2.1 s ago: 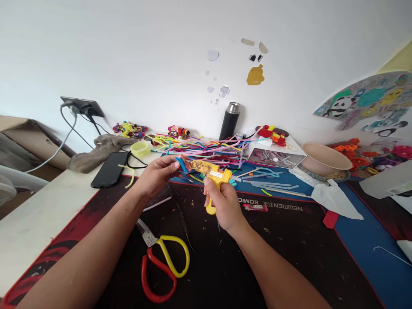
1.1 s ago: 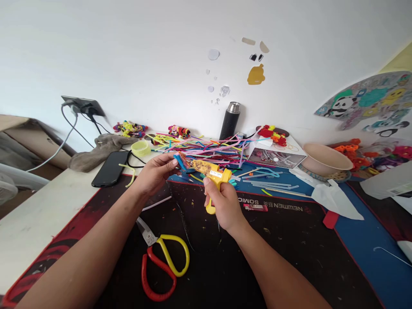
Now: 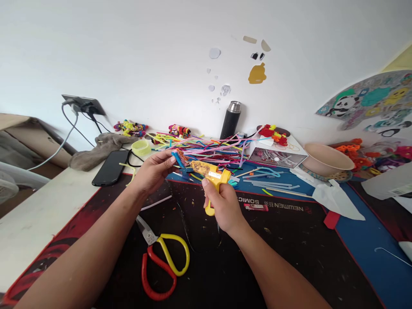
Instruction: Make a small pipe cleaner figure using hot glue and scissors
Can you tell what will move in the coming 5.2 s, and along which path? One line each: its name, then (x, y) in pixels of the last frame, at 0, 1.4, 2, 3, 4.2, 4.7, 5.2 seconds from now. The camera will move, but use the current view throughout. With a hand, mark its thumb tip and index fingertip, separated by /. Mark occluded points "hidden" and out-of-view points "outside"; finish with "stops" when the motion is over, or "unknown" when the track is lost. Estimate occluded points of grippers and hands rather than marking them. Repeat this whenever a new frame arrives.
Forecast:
yellow hot glue gun: (210, 179) (209, 180) (210, 178) (208, 180) (211, 209) (206, 218) (207, 217)
blue pipe cleaner figure: (180, 160) (178, 157) (177, 157) (177, 157) (172, 154) (173, 154) (181, 161)
left hand: (178, 158)/(180, 157) (177, 157)/(179, 154) (176, 157)/(178, 155) (176, 156)/(178, 155) (169, 153)/(173, 153) (169, 153)/(174, 154) (178, 161)/(179, 160)
right hand: (200, 177)/(206, 205) (199, 178)/(206, 205) (201, 176)/(198, 195) (197, 179)/(199, 198) (205, 199)/(199, 212) (213, 227)/(221, 241) (235, 189)/(234, 186)

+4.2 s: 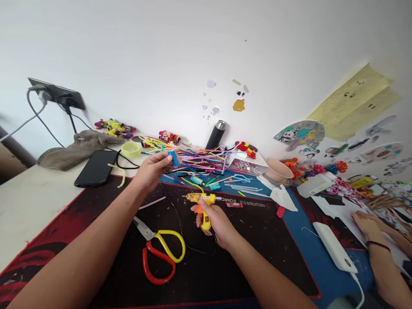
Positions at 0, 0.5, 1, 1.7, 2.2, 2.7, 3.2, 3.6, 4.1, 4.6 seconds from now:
yellow hot glue gun: (203, 205) (199, 213) stops
blue pipe cleaner figure: (174, 159) (176, 159) (182, 165) (183, 166) (186, 171) (190, 174) stops
left hand: (174, 157)/(174, 158) (176, 158)/(176, 158) (182, 165)/(179, 164) (184, 167)/(180, 165) (190, 170)/(187, 173) (194, 175)/(191, 173) stops
right hand: (201, 196)/(192, 209) (205, 219)/(211, 230) (219, 190)/(218, 189) (220, 190)/(218, 189) (203, 183)/(204, 183) (197, 175)/(198, 177) stops

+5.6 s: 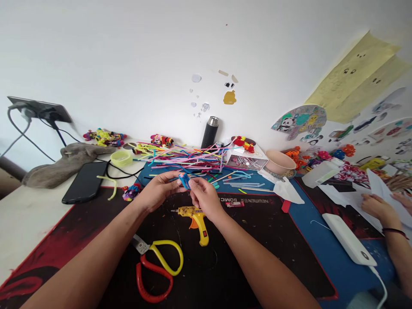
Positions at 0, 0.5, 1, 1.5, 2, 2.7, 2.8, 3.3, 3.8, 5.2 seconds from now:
left hand: (184, 181)/(184, 175) (183, 177)/(182, 173) (186, 181)/(187, 176) (193, 181)/(193, 178) (192, 181)/(191, 178) (194, 182)/(192, 181) (194, 182)/(192, 182) (194, 180)/(192, 180) (190, 177)/(193, 181) (193, 183)/(193, 177)

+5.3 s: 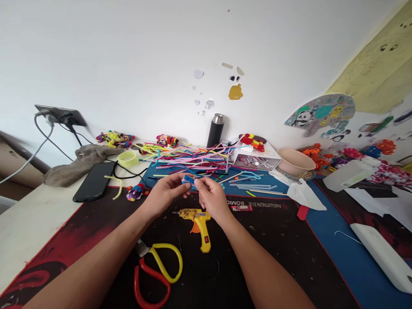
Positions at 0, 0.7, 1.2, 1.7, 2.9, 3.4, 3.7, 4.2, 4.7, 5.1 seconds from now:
blue pipe cleaner figure: (189, 181) (189, 179) (189, 179) (190, 180) (189, 179) (189, 179) (187, 177) (180, 173) (173, 171) (173, 171)
left hand: (194, 185)/(195, 178) (194, 187)/(192, 176) (190, 182)/(189, 180) (189, 181)/(187, 179) (188, 181)/(185, 178) (188, 181)/(184, 180) (187, 179)/(182, 178) (181, 176)/(176, 176) (176, 176)/(172, 173) (176, 177)/(172, 172)
right hand: (194, 178)/(195, 188) (195, 178)/(196, 189) (193, 179)/(193, 190) (198, 176)/(194, 186) (193, 183)/(194, 184) (193, 183)/(194, 186) (196, 179)/(193, 183) (196, 195)/(198, 204) (197, 241)/(204, 233) (202, 228)/(208, 226)

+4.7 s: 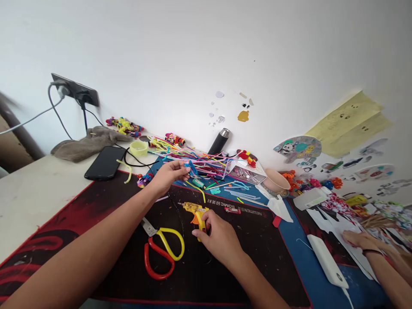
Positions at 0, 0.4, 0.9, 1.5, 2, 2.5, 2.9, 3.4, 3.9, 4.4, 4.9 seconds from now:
yellow hot glue gun: (199, 214) (201, 212) (215, 191) (213, 183) (211, 184) (213, 184) (222, 173) (214, 180) (211, 183) stops
blue pipe cleaner figure: (191, 168) (191, 168) (201, 195) (202, 197) (203, 198) (201, 195) (190, 168) (188, 167) (189, 170) stops
left hand: (195, 172)/(187, 169) (195, 173)/(188, 168) (200, 195)/(201, 189) (202, 197)/(204, 192) (202, 199)/(203, 195) (200, 195)/(203, 190) (190, 169)/(186, 167) (190, 166)/(183, 166) (192, 171)/(186, 168) stops
right hand: (196, 231)/(203, 224) (201, 221)/(206, 219) (214, 197)/(219, 199) (211, 189)/(217, 195) (207, 188)/(208, 191) (210, 188)/(209, 192) (220, 173)/(215, 176) (218, 179)/(207, 183) (211, 183)/(201, 188) (213, 182)/(202, 186) (213, 182)/(205, 189)

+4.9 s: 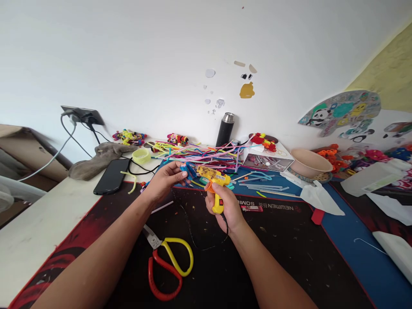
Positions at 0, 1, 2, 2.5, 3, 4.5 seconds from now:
right hand: (213, 181)/(206, 190) (204, 184)/(207, 205) stops

